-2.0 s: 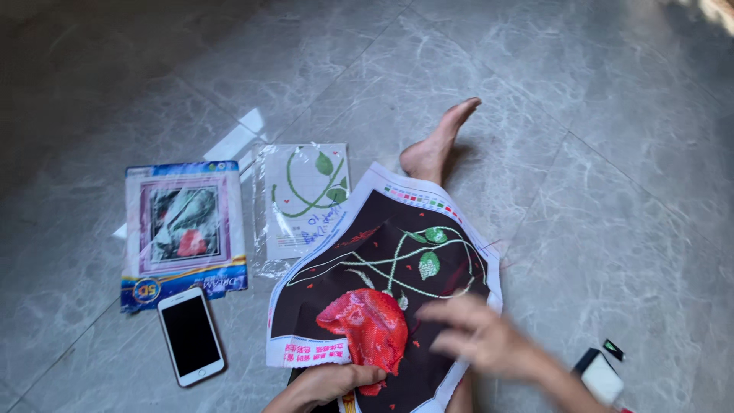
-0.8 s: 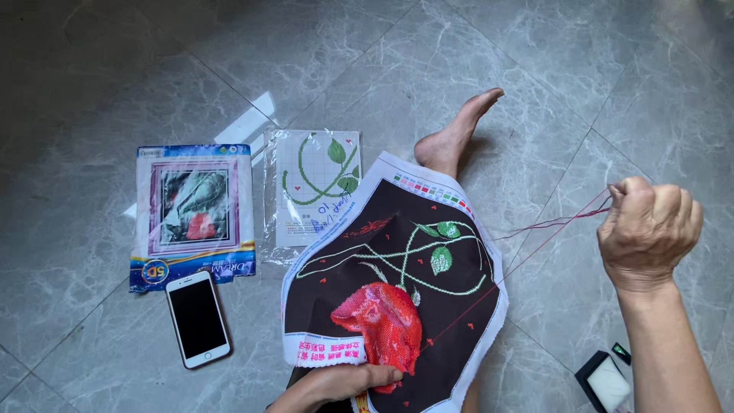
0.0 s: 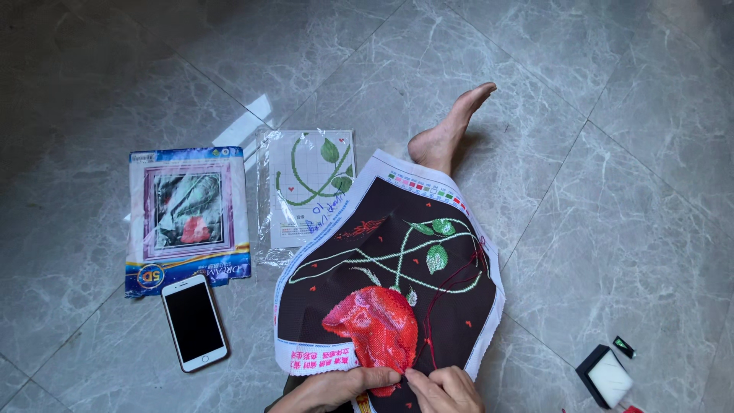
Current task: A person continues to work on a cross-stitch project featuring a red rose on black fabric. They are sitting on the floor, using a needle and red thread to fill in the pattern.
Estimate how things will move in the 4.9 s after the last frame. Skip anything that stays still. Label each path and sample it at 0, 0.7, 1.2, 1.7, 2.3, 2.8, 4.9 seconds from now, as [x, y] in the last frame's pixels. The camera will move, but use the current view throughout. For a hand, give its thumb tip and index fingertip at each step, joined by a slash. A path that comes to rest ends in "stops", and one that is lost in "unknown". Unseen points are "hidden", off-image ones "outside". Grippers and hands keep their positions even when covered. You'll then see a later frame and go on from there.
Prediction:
black cross-stitch fabric with red rose: [388, 283] [388, 282] [388, 284] [387, 285] [388, 286] [388, 283] [414, 296]
needle with red thread: [405, 374] [404, 372] [407, 372] [406, 372] [406, 369] [458, 365] hidden
left hand: [400, 372]/[393, 374] [394, 373]/[399, 376] [399, 373]/[398, 373] [397, 376]/[404, 375] [393, 377]/[403, 370] [396, 369]/[400, 371] [395, 364]/[386, 331]
right hand: [411, 369]/[407, 369] [420, 369]/[407, 367] [416, 367]/[410, 367] [417, 368]/[410, 367] [415, 369]/[409, 365] [461, 361]/[470, 345] unknown

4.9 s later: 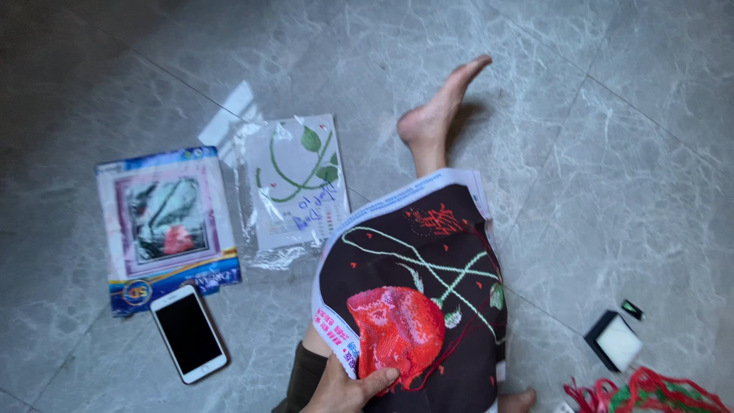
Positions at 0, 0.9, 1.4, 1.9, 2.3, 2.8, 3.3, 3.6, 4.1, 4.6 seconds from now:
black cross-stitch fabric with red rose: [413, 293] [429, 292] [431, 294] [426, 301] [440, 305] stops
needle with red thread: hidden [420, 386] [418, 379] [416, 371] [435, 406] [429, 411] [433, 411] [439, 411] outside [445, 390]
left hand: [399, 368]/[387, 332] [406, 375]/[407, 357] [417, 372]/[411, 353] [404, 376]/[392, 350] [424, 396]/[418, 378] [423, 400]/[416, 380] [421, 398]/[416, 378] [423, 400]/[420, 379] [428, 396]/[419, 370] [423, 396]/[420, 377]

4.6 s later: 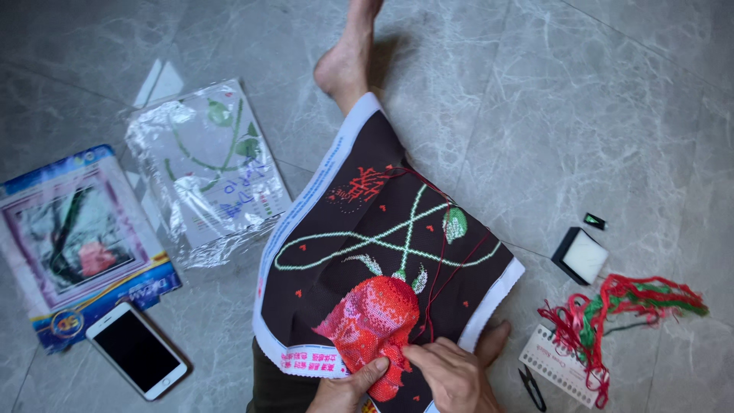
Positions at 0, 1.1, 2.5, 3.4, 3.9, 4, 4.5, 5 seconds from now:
black cross-stitch fabric with red rose: [387, 262] [372, 259] [366, 266] [351, 280] [357, 285] [349, 279] [347, 270] [344, 271]
needle with red thread: [403, 349] [373, 366] [358, 368] [377, 341] [302, 284] [303, 276] [306, 347] [327, 345]
left hand: [384, 358]/[383, 339] [382, 372]/[377, 341] [379, 385]/[370, 347] [353, 375]/[346, 368] [238, 395]/[284, 329] outside/[281, 352] [317, 370]/[324, 327] [312, 362]/[333, 337]
right hand: [418, 359]/[407, 348] [383, 356]/[387, 365] [354, 365]/[366, 370] [379, 354]/[373, 344] [318, 277]/[308, 279] [315, 273]/[305, 273] [314, 335]/[304, 335] [340, 338]/[332, 336]

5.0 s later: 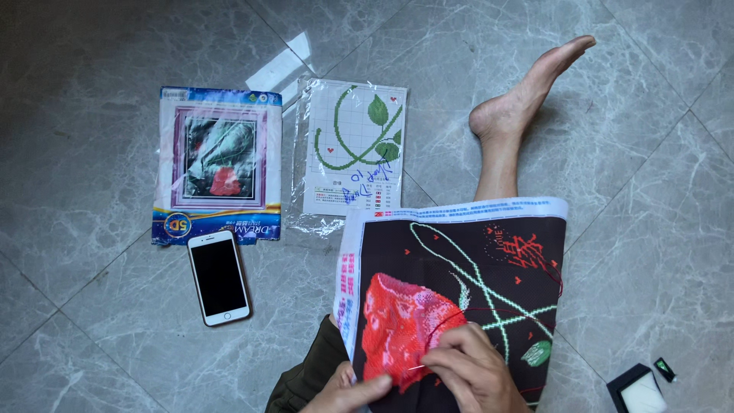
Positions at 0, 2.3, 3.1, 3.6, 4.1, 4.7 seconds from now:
black cross-stitch fabric with red rose: [450, 304] [463, 285] [468, 289] stops
needle with red thread: [417, 366] [445, 400] [450, 401] stops
left hand: [384, 371]/[403, 356] [442, 391]/[437, 378] [447, 392]/[442, 381] [450, 389]/[445, 386] stops
right hand: [433, 366]/[425, 361] [434, 410]/[435, 407] [440, 412]/[441, 408] stops

